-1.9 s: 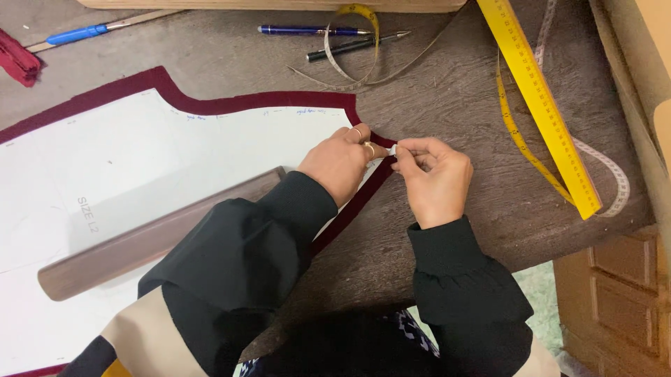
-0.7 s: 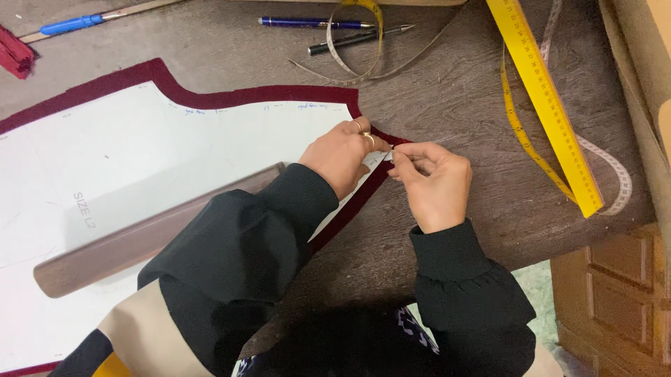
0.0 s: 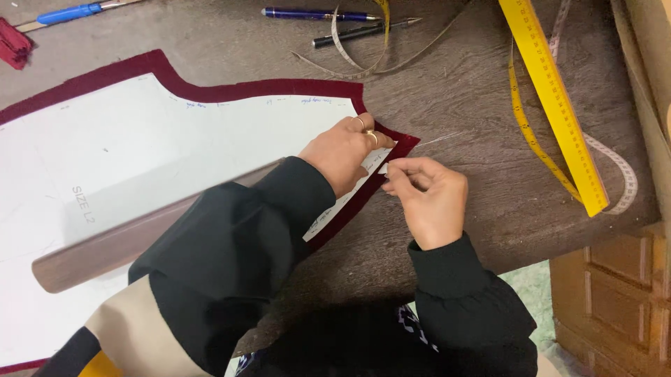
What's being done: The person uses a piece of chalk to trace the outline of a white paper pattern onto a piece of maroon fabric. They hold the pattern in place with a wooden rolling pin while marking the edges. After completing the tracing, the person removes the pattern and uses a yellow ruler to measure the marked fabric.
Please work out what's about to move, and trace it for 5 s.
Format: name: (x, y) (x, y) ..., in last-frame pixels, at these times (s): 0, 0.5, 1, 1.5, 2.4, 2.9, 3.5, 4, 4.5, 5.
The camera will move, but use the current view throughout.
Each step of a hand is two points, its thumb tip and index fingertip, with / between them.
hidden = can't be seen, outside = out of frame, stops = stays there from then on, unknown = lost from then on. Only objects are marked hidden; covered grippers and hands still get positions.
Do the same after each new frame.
white tailor's chalk: (384, 169) (376, 174) (366, 189) (360, 191) (347, 214) (341, 214) (304, 254) (434, 160) (435, 134) (407, 131)
left hand: (364, 171)/(384, 147) (363, 179)/(384, 140) (352, 188)/(381, 143) (344, 193)/(381, 143) (327, 200)/(349, 182) (335, 196)/(348, 186) (338, 197)/(350, 189) (386, 177)/(394, 148) (388, 180)/(395, 143) (389, 179)/(397, 142)
right hand: (392, 171)/(389, 167) (383, 176)/(381, 171) (375, 193)/(369, 187) (367, 192)/(365, 189) (356, 219)/(349, 214) (349, 216)/(343, 212) (313, 257)/(304, 251) (443, 163)/(439, 150) (447, 136)/(443, 129) (417, 130)/(411, 128)

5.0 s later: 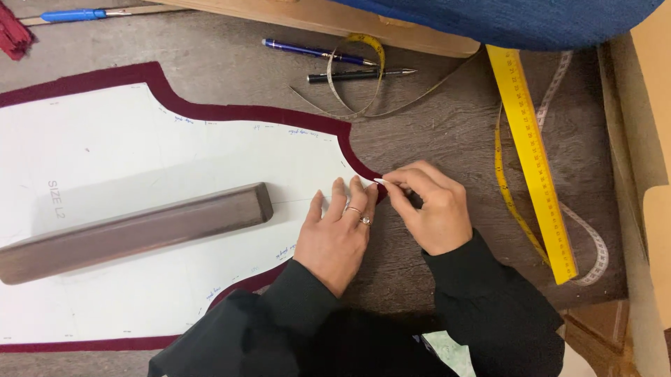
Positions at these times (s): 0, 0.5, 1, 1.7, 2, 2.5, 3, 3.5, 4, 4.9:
white tailor's chalk: (380, 181) (375, 181) (370, 181) (393, 184) (376, 180) (363, 180) (382, 184) (366, 177) (357, 174) (356, 172)
left hand: (359, 222)/(372, 188) (361, 221)/(372, 189) (361, 221)/(372, 189) (358, 221)/(372, 189) (356, 223)/(371, 189) (359, 223)/(371, 191) (358, 220)/(370, 189) (353, 222)/(366, 189) (354, 222)/(364, 189) (347, 219)/(354, 187)
right hand: (389, 181)/(383, 179) (387, 180)/(379, 178) (379, 180)/(374, 180) (405, 188)/(398, 187) (388, 182)/(381, 181) (374, 177)/(368, 177) (391, 183)/(393, 189) (378, 178)/(371, 176) (367, 173)/(362, 174) (366, 172)/(361, 171)

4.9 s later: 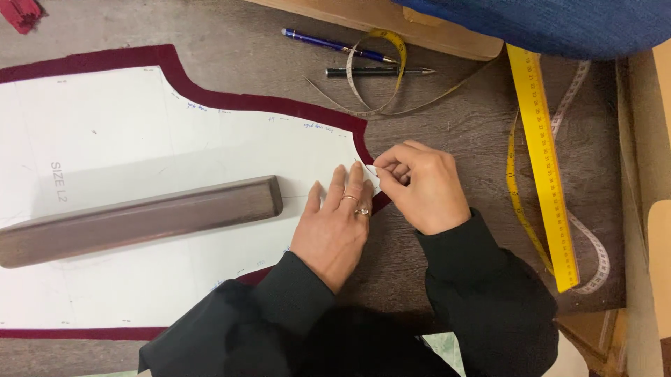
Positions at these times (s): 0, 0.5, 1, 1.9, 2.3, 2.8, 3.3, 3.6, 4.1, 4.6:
white tailor's chalk: (371, 170) (380, 176) (369, 163) (378, 162) (364, 154) (364, 160) (363, 148) (359, 147) (370, 161) (359, 139)
left hand: (358, 217)/(367, 186) (357, 216)/(367, 186) (356, 211)/(361, 180) (353, 206)/(361, 175) (350, 202)/(356, 174) (349, 202)/(357, 174) (347, 199)/(354, 168) (345, 198)/(354, 169) (350, 197)/(355, 163) (346, 195)/(350, 160)
right hand: (382, 171)/(377, 169) (388, 175)/(385, 177) (380, 165)/(375, 164) (391, 164)/(384, 161) (375, 152)/(372, 150) (371, 157)/(370, 157) (372, 150)/(369, 144) (369, 149)/(364, 143) (382, 159)/(375, 152) (372, 142)/(366, 136)

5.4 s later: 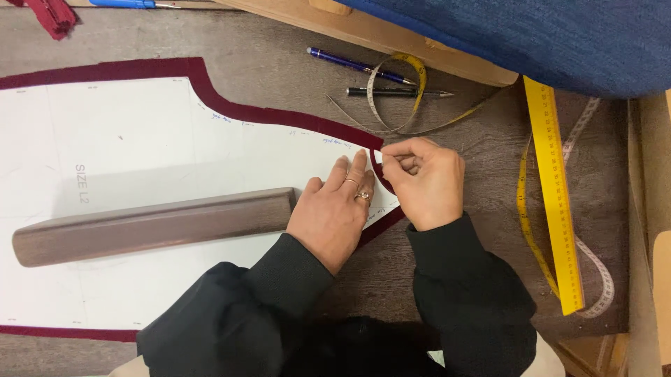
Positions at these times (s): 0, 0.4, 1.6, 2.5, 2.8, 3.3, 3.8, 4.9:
white tailor's chalk: (379, 157) (373, 154) (374, 138) (365, 146) (361, 147) (367, 150) (361, 145) (319, 134)
right hand: (387, 159)/(386, 153) (383, 158)/(379, 151) (385, 143)/(377, 135) (377, 145)/(368, 142) (373, 146)/(366, 145) (381, 150)/(374, 149) (371, 145)/(365, 143) (332, 129)/(330, 135)

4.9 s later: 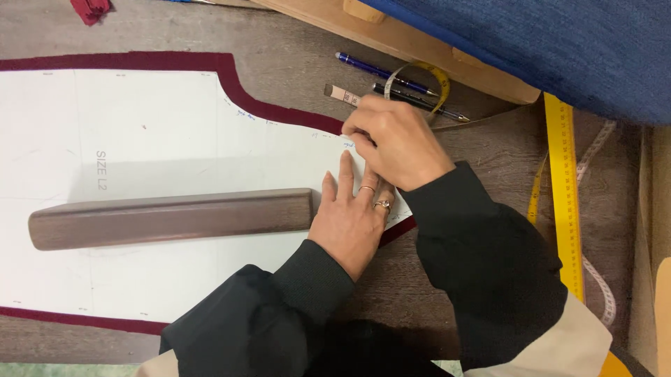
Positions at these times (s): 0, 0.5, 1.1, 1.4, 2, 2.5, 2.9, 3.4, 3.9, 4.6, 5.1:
white tailor's chalk: (344, 136) (418, 170) (468, 212) (474, 224) (462, 231) (456, 231) (448, 229) (425, 231) (416, 237) hidden hidden
left hand: (377, 215)/(387, 185) (377, 218)/(386, 184) (371, 222)/(387, 185) (371, 232)/(392, 199) (352, 274)/(363, 264) (402, 212)/(398, 202) (410, 210)/(404, 207) stops
right hand: (357, 133)/(356, 138) (428, 171)/(425, 172) (475, 220)/(474, 211) (476, 233)/(480, 221) (464, 233)/(467, 222) (459, 237)/(463, 228) (450, 238)/(453, 231) (427, 239)/(428, 235) (418, 241)/(418, 236) (421, 228)/(423, 223) (425, 223)/(426, 217)

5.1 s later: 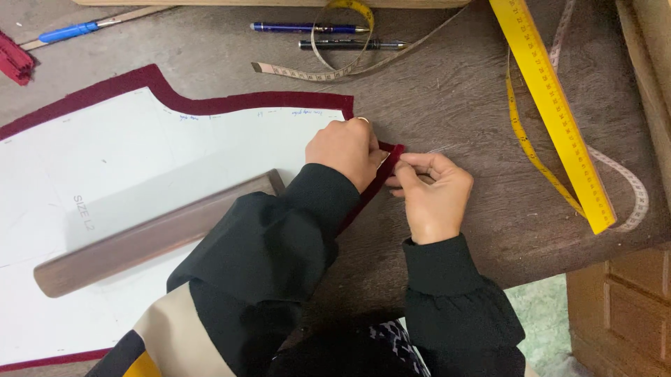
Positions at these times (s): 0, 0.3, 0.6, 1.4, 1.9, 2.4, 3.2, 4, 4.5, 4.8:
left hand: (376, 153)/(367, 154) (375, 152)/(368, 154) (375, 152)/(368, 153) (375, 153)/(367, 155) (379, 160)/(375, 144) (375, 165)/(379, 152) (372, 165)/(379, 152) (365, 176)/(374, 164) (363, 179)/(373, 164) (360, 181)/(361, 177)
right hand: (398, 167)/(399, 160) (398, 166)/(399, 159) (399, 165)/(399, 159) (389, 176)/(390, 169) (392, 174)/(392, 168) (391, 174)/(392, 168) (383, 182)/(384, 177) (379, 188)/(379, 181) (369, 202)/(368, 193) (367, 202)/(367, 195)

